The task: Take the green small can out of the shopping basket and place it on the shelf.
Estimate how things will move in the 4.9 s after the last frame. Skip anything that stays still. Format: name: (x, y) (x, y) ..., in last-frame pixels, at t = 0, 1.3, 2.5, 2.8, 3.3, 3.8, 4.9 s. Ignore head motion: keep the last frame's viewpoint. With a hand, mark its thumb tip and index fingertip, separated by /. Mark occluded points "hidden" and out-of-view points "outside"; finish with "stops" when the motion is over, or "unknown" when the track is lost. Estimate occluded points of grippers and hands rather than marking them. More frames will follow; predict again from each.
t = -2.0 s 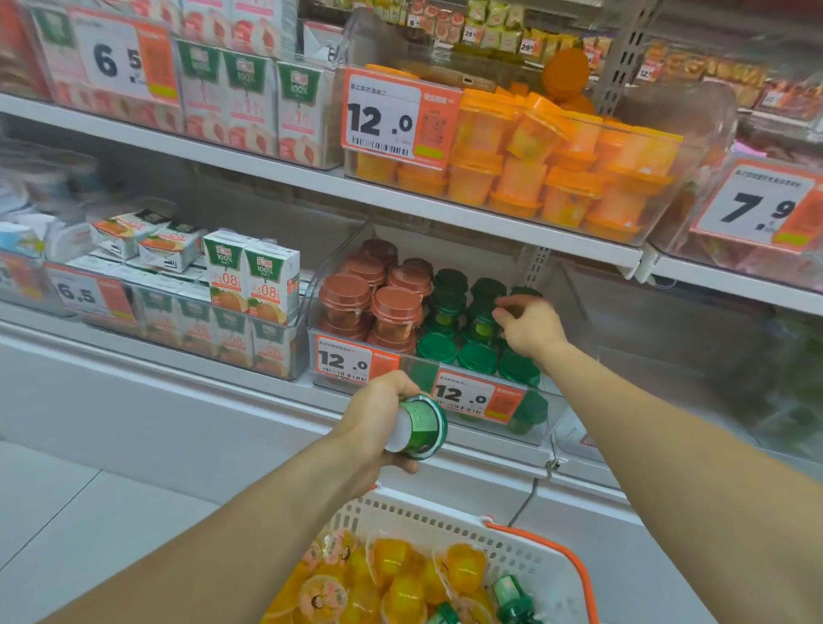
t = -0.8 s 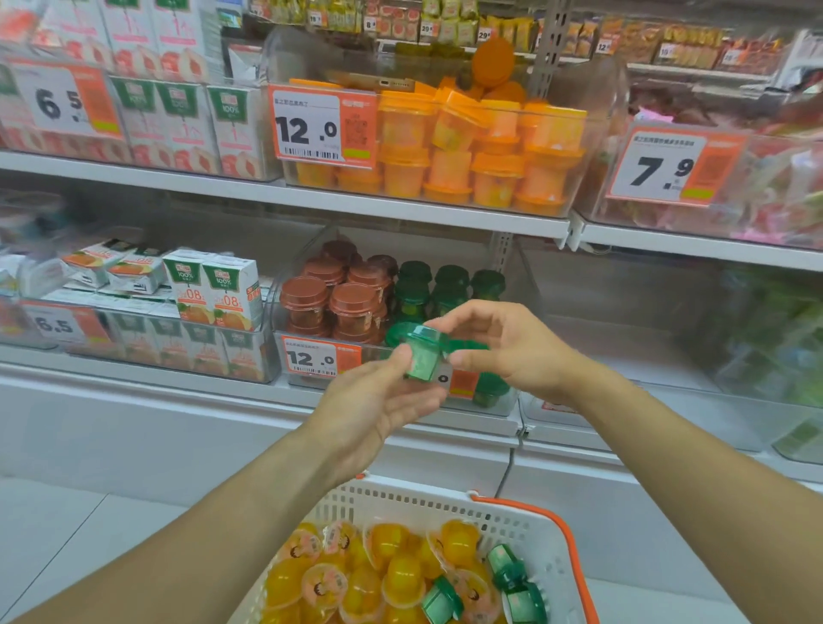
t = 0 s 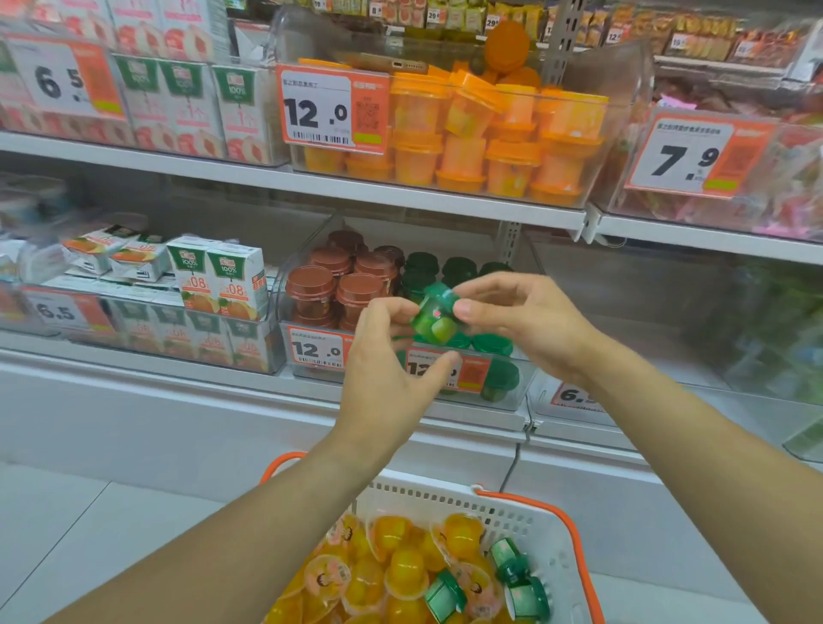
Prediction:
small green-lidded can: (437, 315) (490, 300) stops
small green-lidded can: hidden hidden outside outside (515, 448) (451, 366) (411, 314)
small green-lidded can: hidden hidden outside outside (435, 481) (425, 435) (414, 417)
left hand: (453, 352)/(423, 314) (422, 416)/(427, 416) outside outside (474, 402)/(484, 488) (458, 368)/(451, 395) (408, 374)/(430, 389)
right hand: (455, 310)/(452, 299) (505, 306)/(498, 289) outside outside (522, 434)/(488, 427) (464, 337)/(448, 347) (410, 293)/(412, 296)

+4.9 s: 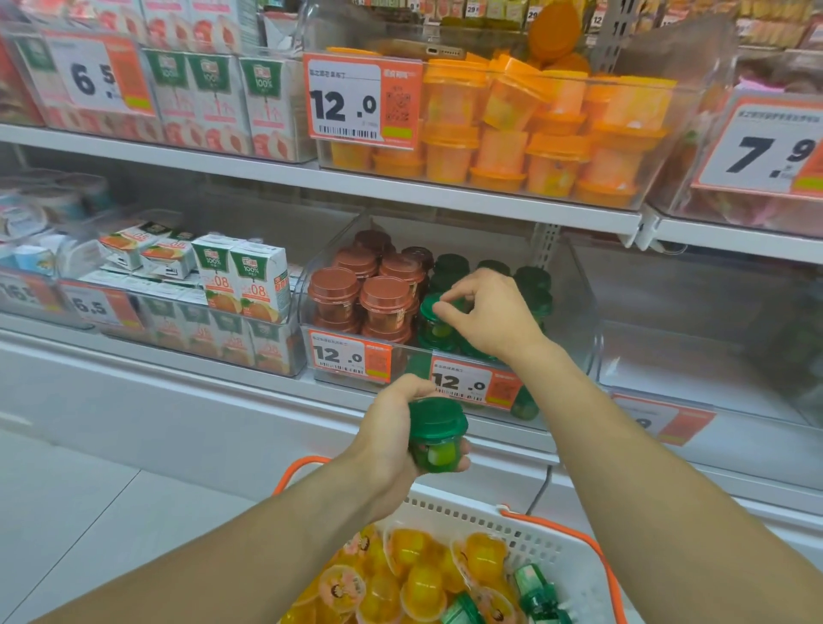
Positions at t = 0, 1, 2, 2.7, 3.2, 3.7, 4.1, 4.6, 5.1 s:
small green-lidded can: (437, 435) (475, 342) (484, 327) stops
small green-lidded can: (534, 587) (534, 587) (534, 587) (534, 587) (535, 589) (510, 594) (478, 452) (511, 426) (540, 328)
small green-lidded can: (462, 611) (462, 611) (462, 611) (462, 611) outside outside (403, 500) (447, 465) (451, 456)
left hand: (432, 388)/(456, 404) (441, 343)/(471, 361) (451, 448)/(458, 468) outside/(443, 599) (467, 613)/(446, 608) (430, 590)/outside (463, 418)/(456, 491) (505, 393)/(506, 439) (481, 400)/(484, 418)
right hand: (437, 299)/(439, 302) (475, 322)/(481, 318) (484, 306)/(488, 290) outside/(556, 621) (557, 603)/(539, 568) (513, 590)/(519, 578) (511, 440)/(488, 428) (503, 411)/(495, 375) (534, 315)/(537, 298)

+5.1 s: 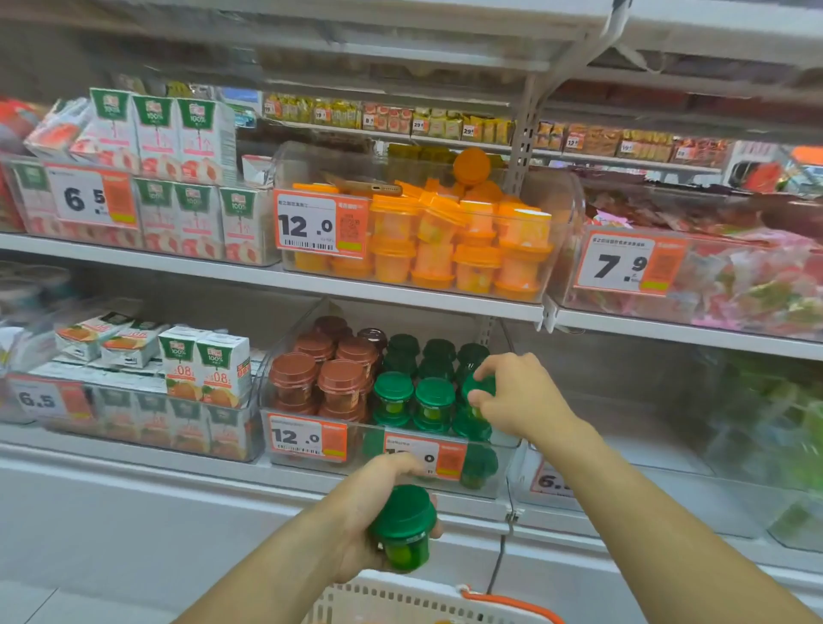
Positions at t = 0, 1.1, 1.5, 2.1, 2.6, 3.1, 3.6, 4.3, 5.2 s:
small green-lidded can: (404, 528) (397, 460) (413, 422) (385, 410) stops
small green-lidded can: outside outside outside outside outside outside outside outside (454, 475)
small green-lidded can: outside outside outside outside outside outside outside outside (381, 506)
left hand: (428, 469)/(432, 487) (397, 433)/(403, 437) (380, 414)/(405, 434) (370, 493)/(383, 513) (368, 498)/(380, 516) (409, 585)/(396, 616) outside outside (397, 465)/(413, 504)
right hand: (471, 389)/(474, 373) (408, 420)/(394, 398) (393, 407)/(404, 393) (359, 401)/(390, 392) (360, 405)/(392, 395) (429, 499)/(434, 506) outside outside (436, 430)/(409, 468)

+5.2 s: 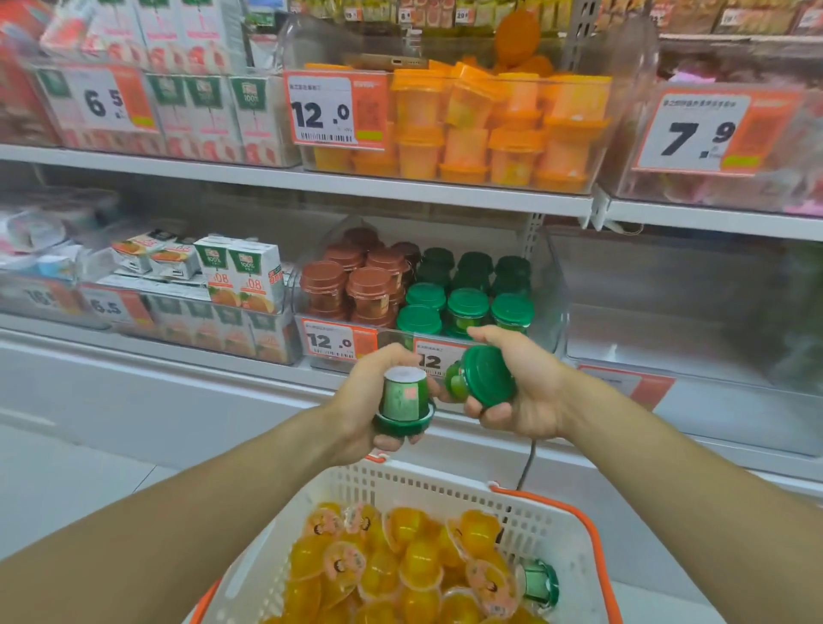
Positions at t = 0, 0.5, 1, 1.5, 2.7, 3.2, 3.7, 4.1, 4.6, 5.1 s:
small green-lidded can: (480, 377) (449, 351) (460, 301) (466, 330) hidden (464, 328) stops
small green-lidded can: (404, 400) (409, 385) (397, 364) (398, 362) (419, 308) (509, 318) (510, 341) (510, 341) (514, 332) (514, 332)
left hand: (423, 366)/(438, 403) (438, 332)/(438, 361) (400, 325)/(417, 346) (400, 335)/(418, 355) (412, 286)/(422, 345) (435, 332)/(430, 349) (434, 371)/(443, 322) (429, 374)/(432, 324) unknown
right hand: (463, 335)/(436, 372) (432, 320)/(419, 346) (483, 291)/(480, 293) (478, 319)/(483, 329) (440, 288)/(427, 284) (484, 299)/(523, 296) (513, 321)/(537, 321) (528, 323)/(526, 314) outside outside

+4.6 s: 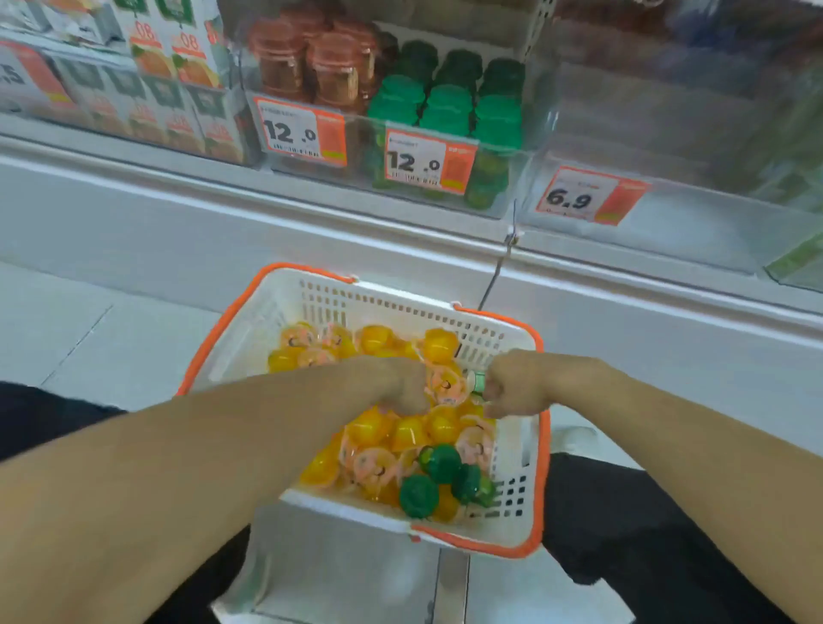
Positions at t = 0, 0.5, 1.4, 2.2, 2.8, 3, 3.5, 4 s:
small green-lidded can: (473, 485) (457, 400) (411, 153) (397, 138) (408, 45) (408, 48) stops
small green-lidded can: (418, 495) (405, 425) (366, 212) (364, 207) (377, 198) (390, 201) (371, 148) (392, 93)
right hand: (483, 412)/(501, 410) (458, 512)/(458, 464) (411, 158)/(421, 158) (411, 115)/(416, 119) (412, 21)/(425, 24) (413, 29)/(424, 29) (353, 88)/(348, 83) (393, 19)/(395, 57)

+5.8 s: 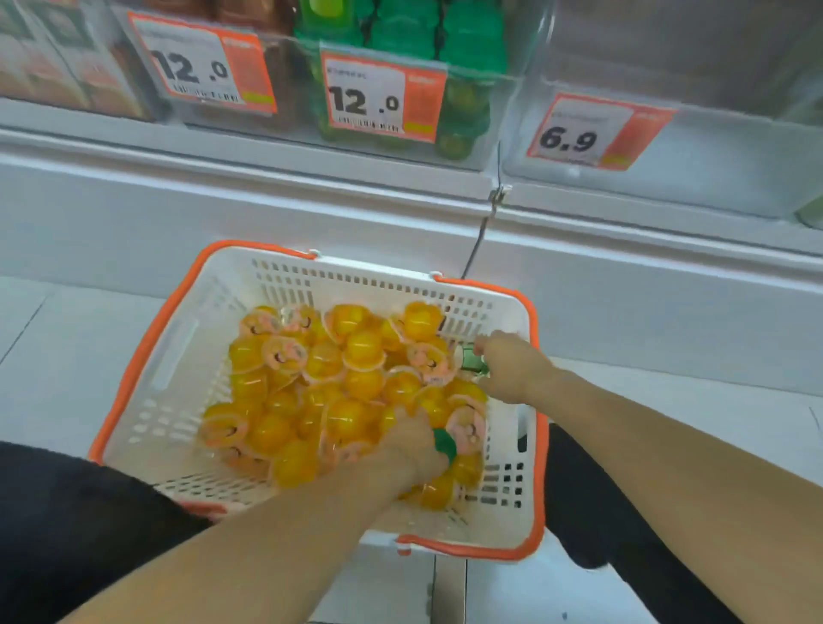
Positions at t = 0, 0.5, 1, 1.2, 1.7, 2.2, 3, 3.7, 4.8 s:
small green-lidded can: (473, 360) (471, 350) (468, 340) (452, 276) outside outside outside outside outside
small green-lidded can: hidden (448, 455) (403, 413) (363, 312) (336, 125) (365, 103) (348, 77) outside outside
right hand: (478, 374)/(476, 359) (473, 360)/(460, 336) (447, 340)/(452, 323) (432, 272)/(423, 272) outside outside outside outside outside

